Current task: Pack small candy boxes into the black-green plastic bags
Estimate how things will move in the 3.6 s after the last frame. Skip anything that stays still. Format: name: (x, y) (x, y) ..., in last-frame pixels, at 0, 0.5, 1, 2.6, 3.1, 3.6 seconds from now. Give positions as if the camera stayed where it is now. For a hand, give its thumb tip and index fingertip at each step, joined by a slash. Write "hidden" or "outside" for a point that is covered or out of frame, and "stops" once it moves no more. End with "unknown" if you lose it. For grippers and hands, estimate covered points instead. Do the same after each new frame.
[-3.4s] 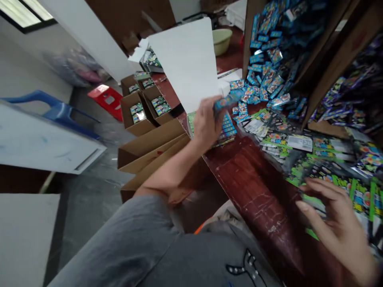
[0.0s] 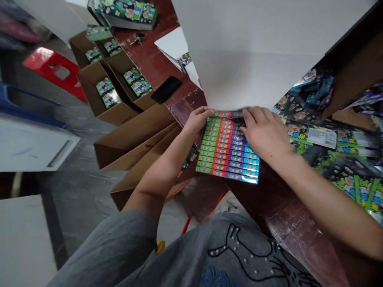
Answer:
black-green plastic candy bag: (227, 115) (237, 120) hidden hidden hidden hidden
green display carton with white-lined lid: (229, 147) (232, 142) (234, 162) hidden hidden (237, 139)
left hand: (216, 110)/(210, 113) (213, 102)/(216, 110) (222, 173)/(227, 142) unknown
right hand: (242, 125)/(242, 109) (217, 153)/(228, 130) (263, 169)/(262, 135) unknown

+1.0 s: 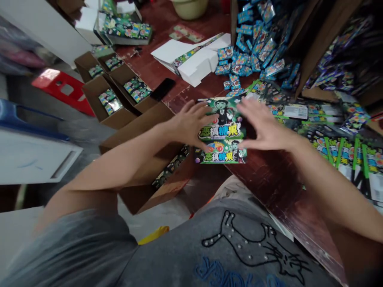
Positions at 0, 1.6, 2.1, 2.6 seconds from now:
green display carton with white-lined lid: (220, 132) hidden hidden (226, 119)

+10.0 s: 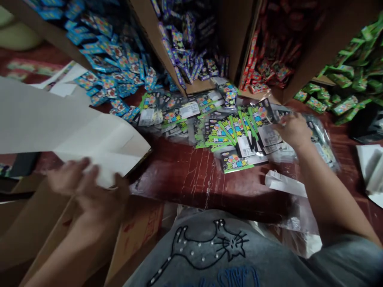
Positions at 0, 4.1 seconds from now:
small purple candy box: (230, 94) (267, 167)
right hand: (272, 121)/(281, 124) (270, 171)/(267, 166)

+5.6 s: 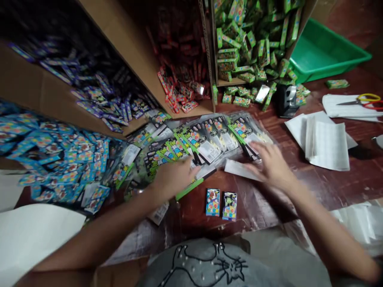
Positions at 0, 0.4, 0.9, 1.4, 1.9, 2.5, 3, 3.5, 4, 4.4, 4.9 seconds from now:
small blue candy box: (212, 202) (212, 202) (212, 202) (212, 202) (212, 202) (212, 202) (212, 202) (210, 204) (209, 215) (209, 212) hidden
small purple candy box: (230, 206) (230, 206) (230, 206) (230, 206) (230, 206) (230, 206) (230, 206) (226, 204) (223, 212) (223, 210) (217, 209)
small red candy box: hidden (190, 91) (185, 93) (256, 211) (250, 204) (250, 204) (250, 204) (245, 205) (240, 206) (236, 207) (230, 205)
small green candy box: hidden (248, 99) (278, 186) (276, 208) (269, 212) (269, 203) (265, 214) (247, 207) (247, 207) (244, 206) (242, 206)
black-green plastic candy bag: (151, 207) (151, 207) (151, 207) (151, 207) (151, 207) (151, 207) (161, 218) (173, 231) (178, 226) (184, 220) (186, 221)
left hand: (198, 167)/(191, 160) (195, 103)/(195, 94) (197, 107)/(185, 102) (247, 200)/(248, 203) (251, 218)/(255, 189) (216, 234)/(228, 197) (166, 228)/(176, 201) (185, 241)/(186, 207) (190, 235)/(193, 202) (194, 232)/(195, 199) (197, 234)/(200, 200)
right hand: (243, 167)/(245, 142) (239, 105)/(243, 101) (268, 194)/(275, 179) (265, 216)/(265, 185) (263, 222)/(269, 185) (275, 196)/(290, 196) (264, 202)/(277, 185) (215, 224)/(207, 194) (211, 235)/(205, 208) (229, 228)/(216, 197) (224, 226)/(212, 202)

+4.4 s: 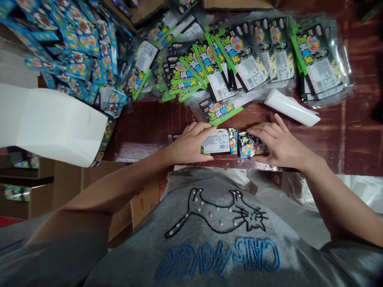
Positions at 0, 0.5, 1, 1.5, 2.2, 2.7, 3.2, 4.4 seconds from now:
small red candy box: (262, 146) (254, 143) (250, 140) (245, 144) (248, 144) hidden hidden hidden
small green candy box: (280, 143) (276, 142) (272, 142) (262, 144) (269, 141) (250, 147) (270, 104) (240, 105)
black-green plastic candy bag: (205, 142) (207, 142) (215, 143) (214, 141) (223, 144) (211, 149) (220, 139) (231, 139)
left hand: (210, 156)/(217, 128) (213, 158)/(223, 129) (218, 158)/(227, 130) (217, 158)/(231, 130) (225, 157)/(237, 129) (229, 150)/(233, 131) (231, 111)/(231, 114) (234, 121)/(224, 105)
right hand: (251, 160)/(245, 129) (247, 157)/(238, 132) (260, 156)/(254, 125) (250, 154)/(240, 132) (267, 151)/(264, 127) (252, 158)/(242, 131) (268, 119)/(264, 86) (245, 118)/(242, 102)

